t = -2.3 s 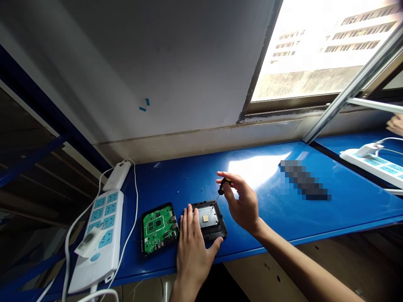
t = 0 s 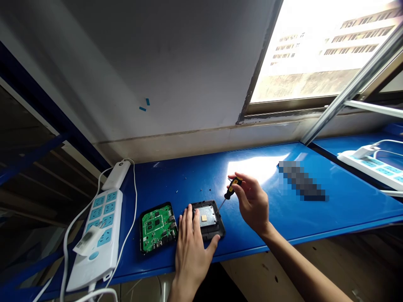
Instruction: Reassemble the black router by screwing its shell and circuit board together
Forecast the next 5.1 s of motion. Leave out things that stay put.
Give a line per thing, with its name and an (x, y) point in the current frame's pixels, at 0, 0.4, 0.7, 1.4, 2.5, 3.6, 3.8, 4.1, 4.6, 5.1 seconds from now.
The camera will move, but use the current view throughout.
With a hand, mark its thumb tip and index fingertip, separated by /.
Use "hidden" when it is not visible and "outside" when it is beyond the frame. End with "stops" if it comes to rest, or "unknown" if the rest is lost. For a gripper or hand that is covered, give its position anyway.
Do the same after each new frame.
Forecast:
black and yellow screwdriver: (230, 192) (222, 204) (222, 204) (222, 207) (222, 208) (220, 212) stops
right hand: (234, 186)/(235, 176) (224, 198)/(221, 189) (224, 199)/(222, 190) (216, 207)/(220, 204) (220, 205)/(214, 200) (228, 206)/(215, 199) (222, 204)/(215, 196) (222, 208)/(218, 202) (224, 206)/(217, 201) (228, 206)/(219, 200)

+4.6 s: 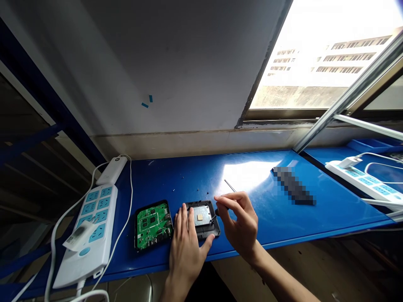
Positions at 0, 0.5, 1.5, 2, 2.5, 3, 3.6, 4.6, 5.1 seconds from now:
black and yellow screwdriver: (219, 211) (219, 209) (221, 208) (220, 207) (223, 186) (226, 189) (226, 190) (203, 197) (201, 197)
right hand: (222, 204)/(216, 199) (226, 204)/(218, 198) (222, 205)/(218, 199) (221, 201)/(220, 195) (228, 184)/(229, 177) (230, 188)/(231, 182) (232, 190)/(233, 183) (201, 198)/(200, 189) (199, 198)/(199, 190)

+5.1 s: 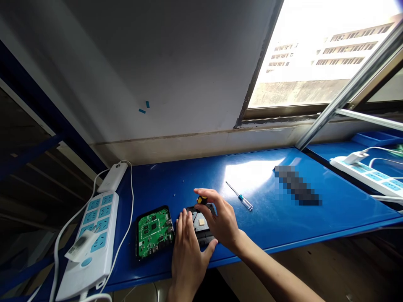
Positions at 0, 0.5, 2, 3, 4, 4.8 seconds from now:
black and yellow screwdriver: (200, 202) (198, 204) (195, 207) (193, 209) (194, 207) (190, 206)
right hand: (198, 204)/(197, 195) (189, 208)/(191, 200) (188, 207)/(181, 202) (186, 210)/(183, 199) (194, 204)/(183, 198) (190, 207)/(181, 199)

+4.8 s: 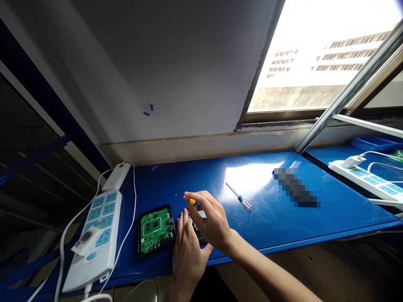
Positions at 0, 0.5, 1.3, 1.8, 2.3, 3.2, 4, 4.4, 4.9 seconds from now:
black and yellow screwdriver: (192, 203) (194, 207) (194, 208) (193, 210) (213, 195) (217, 185) (223, 182) (225, 182) (238, 186)
left hand: (204, 237)/(191, 214) (206, 237)/(192, 213) (206, 237)/(192, 213) (206, 236)/(191, 214) (207, 235)/(193, 217) (208, 235)/(193, 217) (214, 216)/(197, 200) (216, 211)/(201, 195) (207, 229)/(195, 208)
right hand: (192, 204)/(184, 196) (200, 205)/(186, 199) (201, 207)/(188, 198) (192, 208)/(188, 202) (219, 191)/(218, 183) (222, 180)/(223, 173) (228, 179)/(229, 172) (228, 179)/(229, 173) (231, 184)/(231, 179)

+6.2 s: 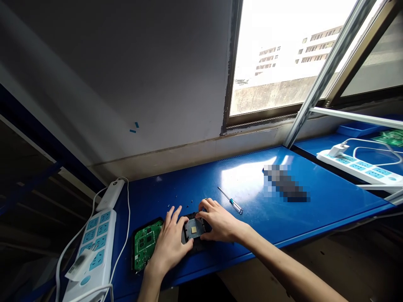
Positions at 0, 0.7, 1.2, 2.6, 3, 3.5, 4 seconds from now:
metal plate with thermal pad: (195, 228) (196, 230) (197, 239) (202, 242) (199, 239) stops
left hand: (188, 236)/(190, 223) (189, 239)/(191, 217) (184, 247)/(189, 225) (198, 248)/(200, 226) (195, 251)/(195, 229) (189, 251)/(187, 229) (188, 251)/(187, 228)
right hand: (203, 239)/(197, 220) (205, 238)/(197, 216) (208, 245)/(201, 222) (199, 248)/(190, 224) (200, 249)/(194, 219) (207, 252)/(201, 220) (208, 257)/(202, 223)

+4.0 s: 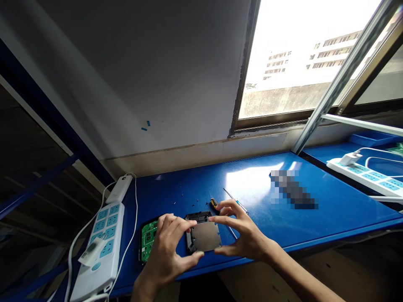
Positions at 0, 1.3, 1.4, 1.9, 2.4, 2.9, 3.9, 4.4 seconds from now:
metal plate with thermal pad: (206, 237) (210, 240) (206, 242) (205, 237) (204, 229) (200, 227) stops
left hand: (196, 246)/(196, 224) (210, 250)/(205, 225) (208, 251)/(203, 226) (199, 249)/(196, 227) (197, 240)/(195, 224) (194, 235)/(195, 223) (200, 233)/(198, 219) (206, 249)/(207, 233)
right hand: (216, 254)/(210, 220) (203, 261)/(197, 226) (203, 261)/(200, 227) (215, 248)/(210, 223) (212, 242)/(208, 218) (210, 238)/(205, 218) (216, 209)/(214, 201) (221, 206)/(220, 203)

